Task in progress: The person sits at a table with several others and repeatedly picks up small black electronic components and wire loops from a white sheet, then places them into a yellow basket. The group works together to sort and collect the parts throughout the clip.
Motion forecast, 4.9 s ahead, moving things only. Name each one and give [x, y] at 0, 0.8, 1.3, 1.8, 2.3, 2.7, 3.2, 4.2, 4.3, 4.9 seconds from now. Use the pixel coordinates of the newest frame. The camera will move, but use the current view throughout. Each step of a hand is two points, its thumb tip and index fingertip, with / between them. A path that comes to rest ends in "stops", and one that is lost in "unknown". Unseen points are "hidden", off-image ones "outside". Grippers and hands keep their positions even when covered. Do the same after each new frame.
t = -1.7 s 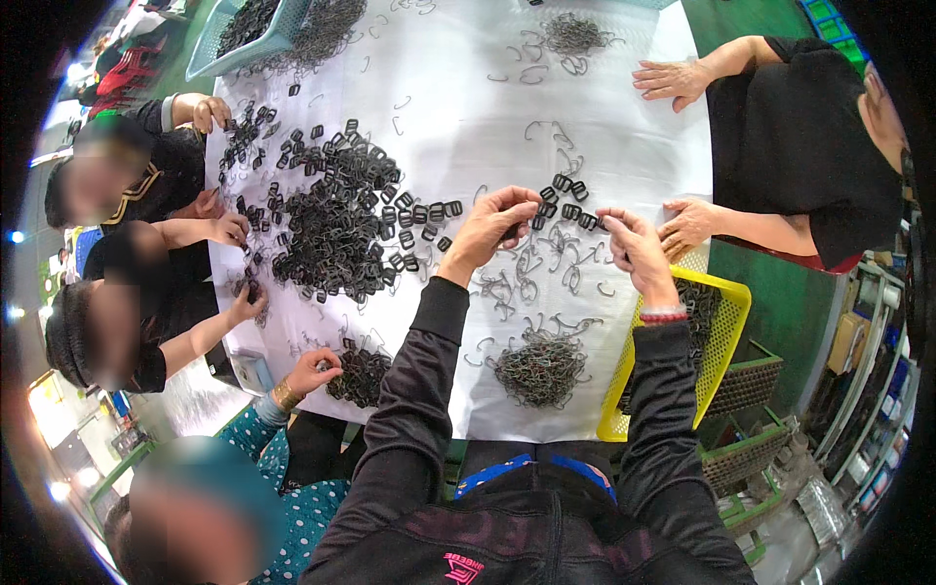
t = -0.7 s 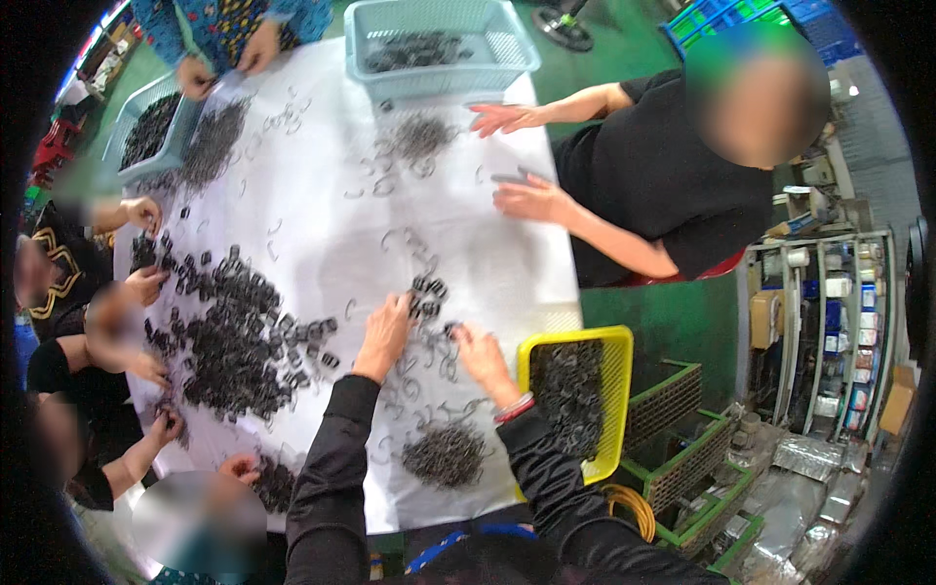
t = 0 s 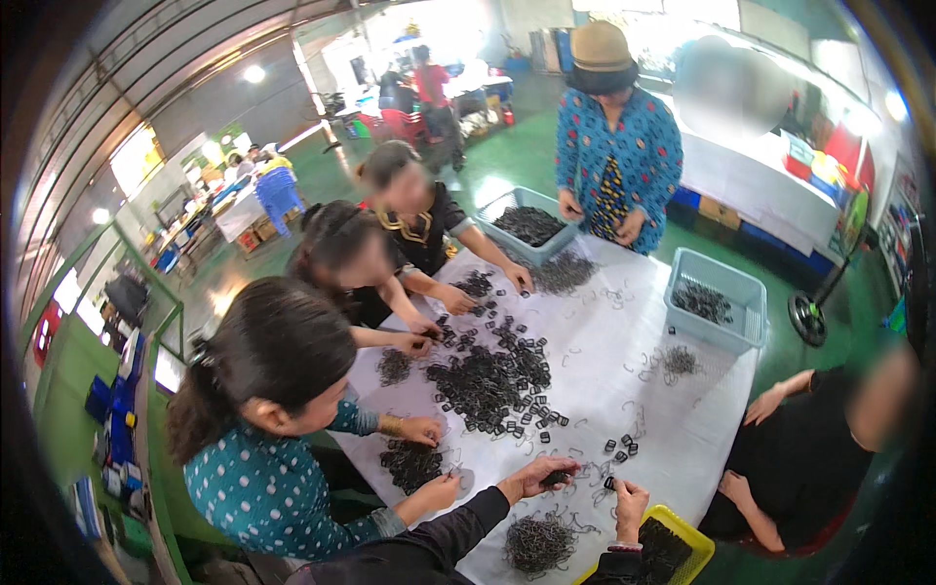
handful of black plastic buckles: [556, 477] [533, 504] [581, 562] outside hidden hidden hidden hidden hidden hidden
left hand: [572, 462]/[576, 467] [542, 475]/[559, 485] [629, 541]/[627, 542] outside [560, 522]/[563, 517] [556, 505]/[555, 497] [518, 442]/[519, 422] [535, 433]/[528, 429] stops
right hand: [619, 480]/[617, 488] [631, 507]/[621, 512] [598, 530]/[588, 530] [626, 581]/[615, 583] outside [631, 527]/[631, 522] [558, 529]/[556, 522] [562, 536]/[561, 527] [563, 537]/[562, 528] [553, 532]/[552, 525]

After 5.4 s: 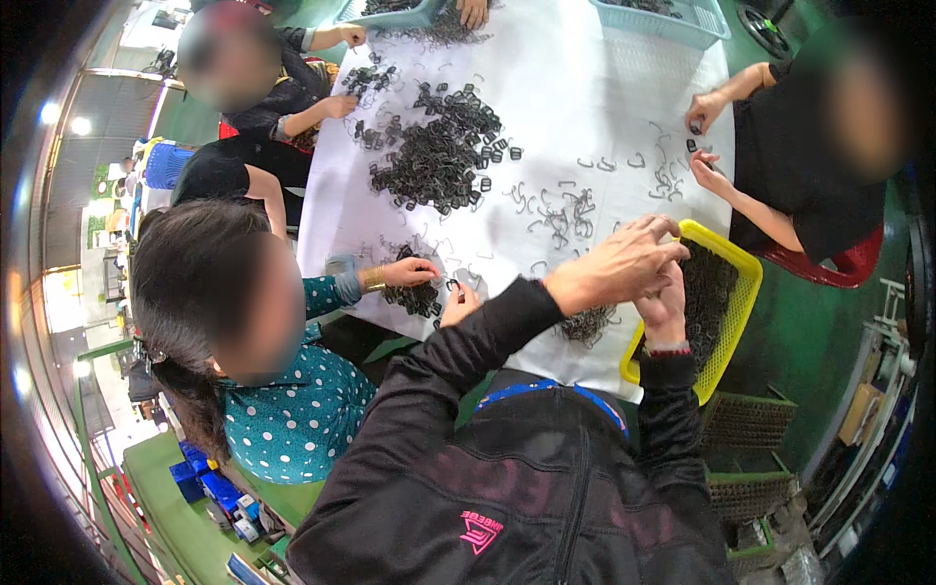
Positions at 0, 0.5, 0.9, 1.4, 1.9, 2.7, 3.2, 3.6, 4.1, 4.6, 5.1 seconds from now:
left hand: [668, 278]/[679, 258] [524, 291]/[508, 251] [540, 220]/[535, 187] [519, 239]/[535, 222] [554, 196]/[577, 169] [498, 276]/[483, 248] [554, 286]/[554, 255] [550, 291]/[557, 268] [570, 275]/[585, 257] [547, 220]/[545, 208] [503, 207]/[493, 192]
right hand: [663, 244]/[647, 234] [687, 351]/[704, 342] [647, 208]/[667, 193] [619, 201]/[627, 180] [591, 305]/[587, 280] [588, 327]/[584, 300] [593, 344]/[587, 322] [594, 362]/[591, 340] [592, 348]/[612, 341] [581, 329]/[581, 300] [545, 257]/[542, 232]

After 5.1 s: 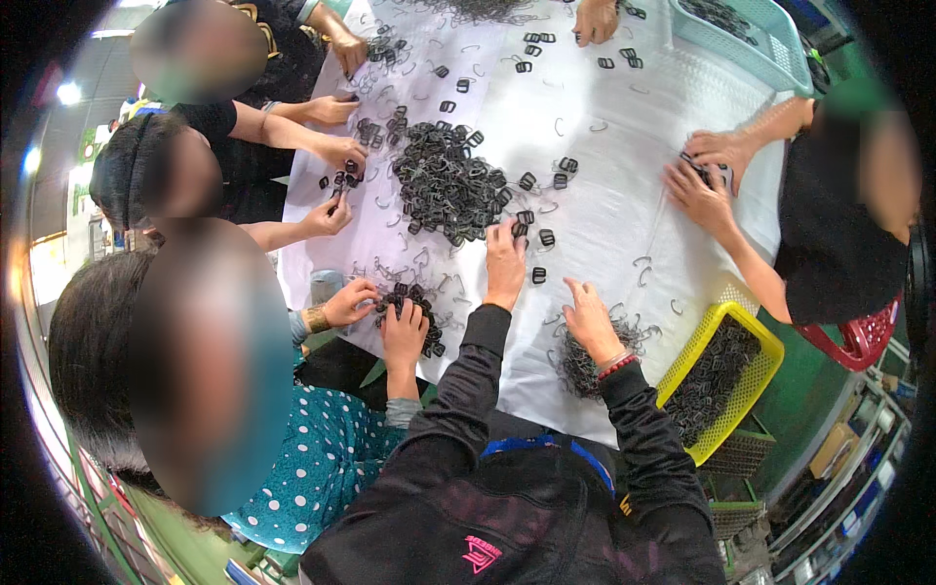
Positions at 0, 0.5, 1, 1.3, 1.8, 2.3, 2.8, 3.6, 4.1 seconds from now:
handful of black plastic buckles: hidden hidden hidden [565, 255] [609, 324] [592, 345] [609, 319] [655, 351] [668, 368]
tangled clump of black buckles: hidden hidden hidden hidden hidden hidden [444, 183] [608, 171] [723, 227]
left hand: [525, 241]/[515, 221] [532, 225]/[530, 221] [498, 254]/[500, 237] [530, 261]/[519, 244] [533, 239]/[530, 240] [532, 276]/[526, 267] [600, 319]/[601, 291] [604, 191]/[605, 184] [719, 232]/[715, 224]
right hand: [567, 308]/[567, 277] [546, 288]/[546, 278] [547, 244]/[550, 224] [554, 261]/[560, 249] [634, 295]/[604, 290] [610, 317]/[584, 312] [623, 296]/[603, 296] [668, 325]/[654, 334] [677, 344]/[671, 354]

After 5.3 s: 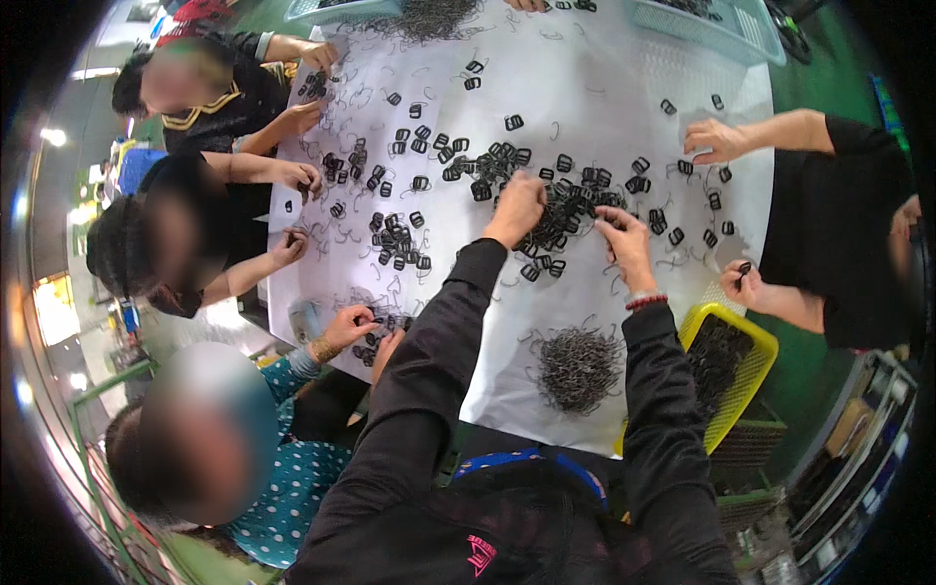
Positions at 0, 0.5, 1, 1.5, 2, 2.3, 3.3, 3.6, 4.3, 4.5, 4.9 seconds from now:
handful of black plastic buckles: hidden hidden hidden [624, 270] [633, 271] [633, 275] [606, 450] [621, 461] [656, 431] [688, 438] hidden
tangled clump of black buckles: [534, 197] [426, 190] [433, 206] hidden hidden hidden hidden hidden hidden hidden hidden
left hand: [536, 204]/[540, 198] [416, 195]/[404, 193] [501, 220]/[505, 193] [544, 228]/[545, 215] [549, 215]/[550, 210] [560, 230]/[551, 235] [562, 335]/[559, 325] [580, 335]/[570, 332] [639, 422]/[643, 404] [540, 297]/[552, 286] [525, 276]/[533, 266]
right hand: [597, 224]/[596, 215] [563, 274]/[558, 255] [581, 259]/[579, 258] [605, 258]/[604, 266] [611, 261]/[611, 268] [614, 268]/[616, 275] [618, 417]/[597, 442] [637, 437]/[619, 452] [670, 409]/[662, 419] [712, 434]/[705, 421] [696, 403]/[724, 379]

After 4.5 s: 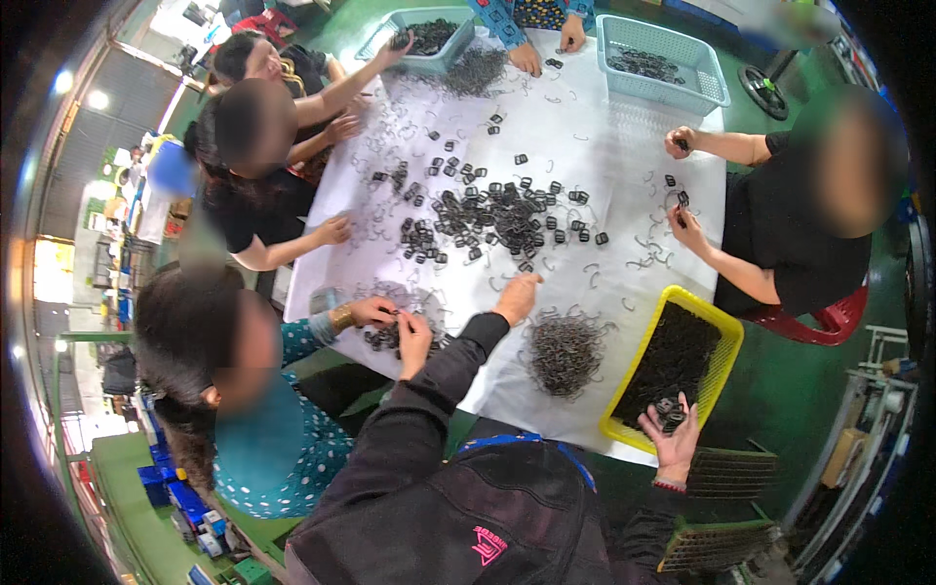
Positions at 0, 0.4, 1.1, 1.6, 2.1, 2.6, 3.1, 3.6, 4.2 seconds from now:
handful of black plastic buckles: hidden hidden [589, 266] [612, 275] [579, 290] [597, 270] [579, 246] [620, 321] [602, 397]
left hand: [533, 289]/[543, 282] [522, 280]/[529, 272] [538, 257]/[535, 242] [543, 205]/[542, 210] [550, 240]/[541, 225] [556, 241]/[541, 243] [562, 240]/[556, 232] [550, 254]/[550, 235] [544, 277]/[528, 287]
right hand: [691, 405]/[683, 398] [669, 368]/[690, 343] [586, 272]/[589, 266] [606, 269]/[608, 267] [572, 290]/[586, 279] [598, 276]/[599, 264] [573, 245]/[583, 246] [626, 304]/[617, 317] [602, 390]/[601, 356]

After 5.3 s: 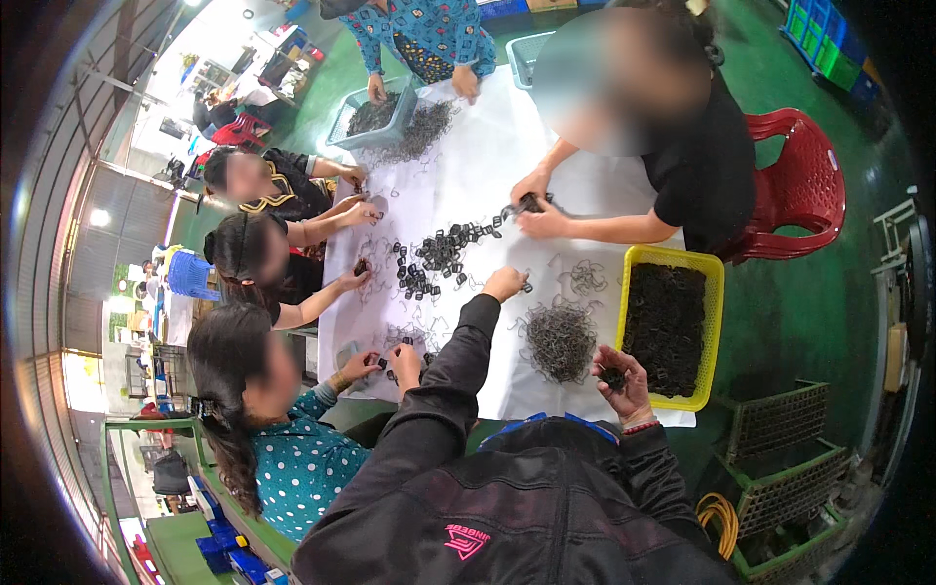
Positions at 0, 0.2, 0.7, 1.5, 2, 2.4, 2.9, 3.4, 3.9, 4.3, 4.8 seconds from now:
handful of black plastic buckles: hidden hidden hidden hidden hidden [483, 224] [486, 222] [488, 220] [491, 218] [524, 215] hidden
left hand: [527, 275]/[514, 285] [545, 269]/[536, 281] [638, 353]/[647, 324] [523, 250]/[522, 238] [490, 233]/[486, 227] [476, 216]/[480, 214] [502, 222]/[491, 220] [513, 217]/[504, 213] [491, 199]/[497, 204] [527, 212]/[522, 216] [531, 197]/[524, 196]
right hand: [624, 352]/[601, 347] [628, 341]/[601, 341] [638, 329]/[621, 323] [693, 369]/[700, 367] [647, 372]/[646, 370] [640, 371]/[634, 371] [637, 370]/[632, 371] [629, 368]/[624, 367] [630, 363]/[621, 369] stops

